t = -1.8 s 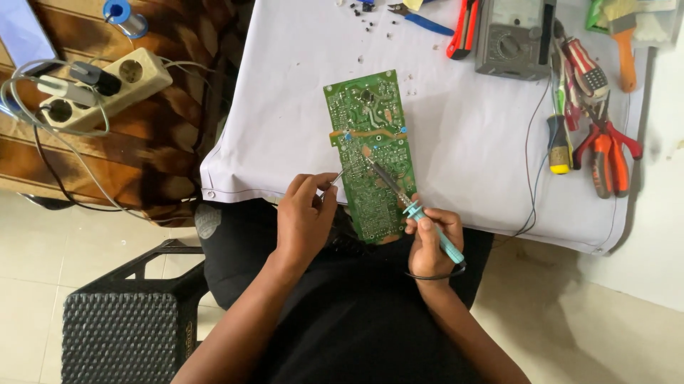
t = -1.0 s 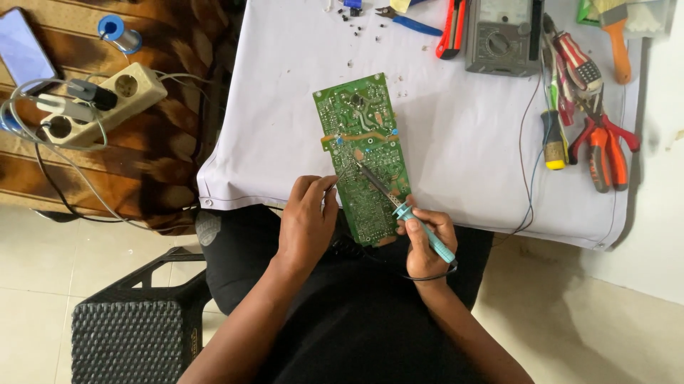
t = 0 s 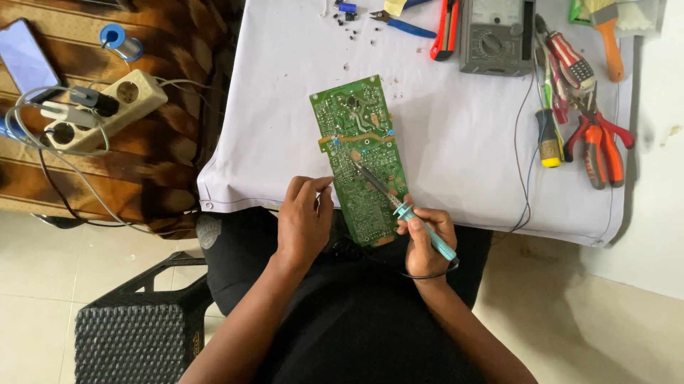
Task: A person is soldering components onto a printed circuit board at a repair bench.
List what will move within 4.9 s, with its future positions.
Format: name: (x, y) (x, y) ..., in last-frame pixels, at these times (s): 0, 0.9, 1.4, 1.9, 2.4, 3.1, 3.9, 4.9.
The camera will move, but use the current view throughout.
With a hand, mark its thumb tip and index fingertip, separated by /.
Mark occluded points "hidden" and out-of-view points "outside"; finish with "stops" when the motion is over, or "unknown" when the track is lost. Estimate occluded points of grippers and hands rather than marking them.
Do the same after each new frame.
metal tweezers: (321, 193) (332, 215) (341, 191) (342, 189) (336, 186) (325, 177) hidden hidden
left hand: (326, 189)/(329, 182) (334, 197)/(338, 194) (342, 196)/(343, 193) (341, 193)/(344, 192) (334, 189)/(338, 188) (323, 180)/(327, 177) (322, 175)/(324, 179) (323, 171)/(324, 170)

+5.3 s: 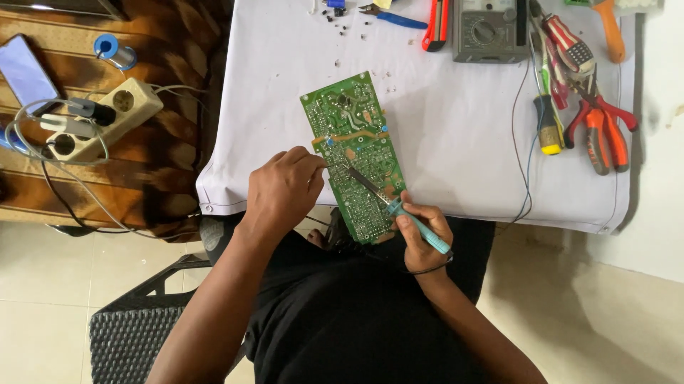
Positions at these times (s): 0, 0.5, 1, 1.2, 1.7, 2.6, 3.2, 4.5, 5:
teal-handled soldering iron: (395, 208) (395, 208) (396, 207) (402, 206) (398, 207) (405, 209) (409, 208) (425, 215) (394, 255)
metal tweezers: hidden (324, 168) (322, 167) (322, 167) (323, 167) (306, 169) (324, 180) (310, 155) (265, 186)
left hand: (317, 169)/(319, 169) (317, 172)/(318, 173) (316, 170)/(320, 168) (315, 169)/(320, 165) (317, 169)/(321, 167) (307, 170)/(312, 167) (319, 184)/(326, 178) (299, 171)/(307, 158) (253, 198)/(259, 187)
right hand: (401, 216)/(403, 209) (402, 214)/(404, 208) (403, 214)/(406, 209) (409, 212)/(412, 207) (404, 212)/(409, 205) (412, 215)/(415, 209) (418, 212)/(419, 206) (439, 224)/(439, 220) (409, 260)/(407, 255)

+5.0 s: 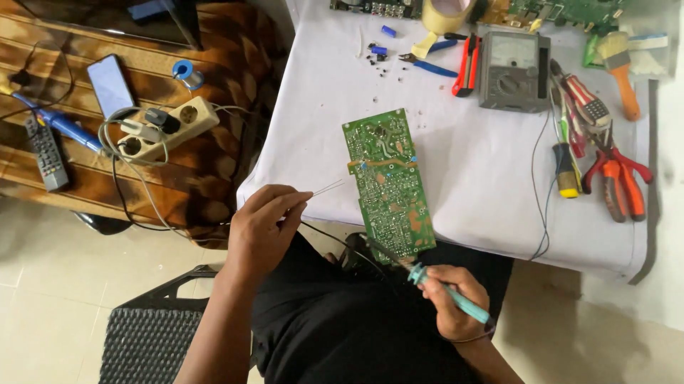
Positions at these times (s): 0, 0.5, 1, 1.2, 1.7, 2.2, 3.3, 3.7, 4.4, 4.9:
teal-handled soldering iron: (418, 274) (423, 263) (447, 247) (461, 239) (447, 244) (448, 244) (450, 246) stops
metal tweezers: (314, 193) (368, 281) (362, 243) (343, 203) (359, 200) (354, 196) (366, 198) (369, 198) (376, 171) (370, 187)
left hand: (302, 202)/(309, 193) (373, 282)/(381, 275) (388, 250)/(388, 242) (366, 203)/(363, 196) (375, 192)/(377, 188) (372, 187)/(374, 185) (376, 190)/(383, 186) (377, 191)/(384, 187) (389, 162)/(396, 161) (379, 184)/(386, 183)
right hand: (432, 280)/(430, 275) (398, 292)/(415, 283) (419, 278)/(442, 265) (469, 270)/(467, 247) (453, 263)/(461, 245) (456, 263)/(462, 246) (457, 263)/(463, 247) (457, 264)/(465, 247) (460, 266)/(468, 249) (459, 267)/(466, 252)

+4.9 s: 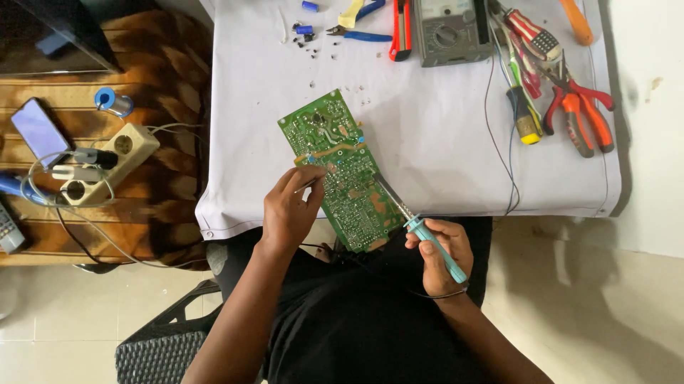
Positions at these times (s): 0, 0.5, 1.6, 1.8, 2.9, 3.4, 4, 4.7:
teal-handled soldering iron: (415, 223) (413, 224) (415, 224) (415, 218) (412, 239) (387, 233) (262, 209) outside
metal tweezers: (311, 182) (315, 183) (286, 180) (299, 207) (318, 262) (314, 245) (237, 228) hidden
left hand: (321, 176)/(325, 174) (324, 180)/(327, 176) (315, 179)/(308, 176) (322, 210)/(311, 206) (340, 271)/(335, 267) (333, 258)/(341, 257) (266, 246)/(260, 234) outside
right hand: (422, 242)/(429, 224) (421, 241)/(428, 224) (423, 243)/(429, 226) (416, 245)/(421, 231) (383, 274)/(411, 262) (379, 265)/(385, 251) (383, 242)/(390, 208) (440, 139)/(455, 122)

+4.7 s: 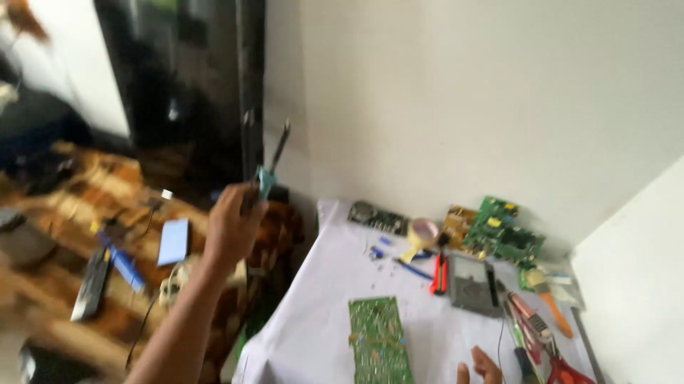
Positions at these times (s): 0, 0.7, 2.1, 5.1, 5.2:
teal-handled soldering iron: (266, 176) (349, 223) (347, 227) stops
metal tweezers: hidden hidden (320, 242) (331, 363) (332, 366)
red-handled needle-nose pliers: (557, 364) (557, 364) (557, 364) outside outside
left hand: (263, 204)/(256, 187) (338, 236)/(338, 238) (328, 242)/(320, 239) (344, 378)/(350, 360) (342, 378)/(348, 356)
right hand: (466, 360)/(477, 350) (453, 358)/(461, 344) (452, 362)/(458, 349) outside outside

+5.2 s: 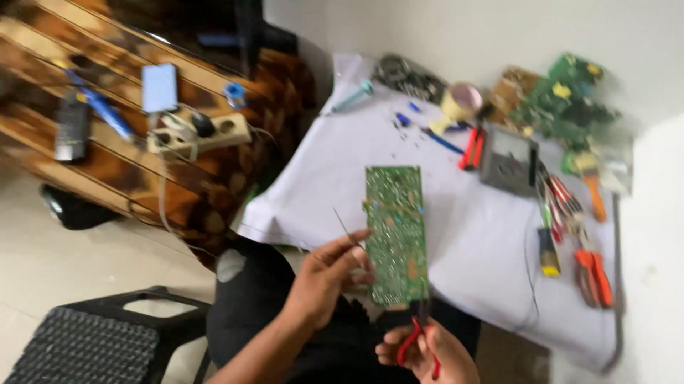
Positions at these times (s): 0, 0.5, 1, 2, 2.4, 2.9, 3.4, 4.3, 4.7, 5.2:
metal tweezers: (352, 239) (364, 257) (368, 264) (356, 257) (363, 261) (364, 262) (368, 265) (345, 250) (348, 248) (353, 246)
red-handled needle-nose pliers: (419, 326) (399, 352) (398, 354) (406, 353) (400, 352) (402, 350) (404, 350) (464, 324) (575, 323) (575, 314)
left hand: (363, 252)/(369, 231) (372, 269)/(379, 263) (375, 276)/(384, 255) (367, 268)/(371, 250) (373, 273)/(378, 254) (374, 275)/(379, 255) (377, 279)/(382, 258) (358, 256)/(358, 252) (364, 258)/(365, 251) (368, 255)/(369, 247)
right hand: (425, 319)/(393, 327) (411, 344)/(411, 382) (412, 347)/outside (418, 349)/outside (413, 345)/(420, 381) (413, 346)/(420, 382) (413, 345)/(425, 381) (478, 331)/(467, 354) (564, 329)/(555, 334) (552, 320)/(567, 325)

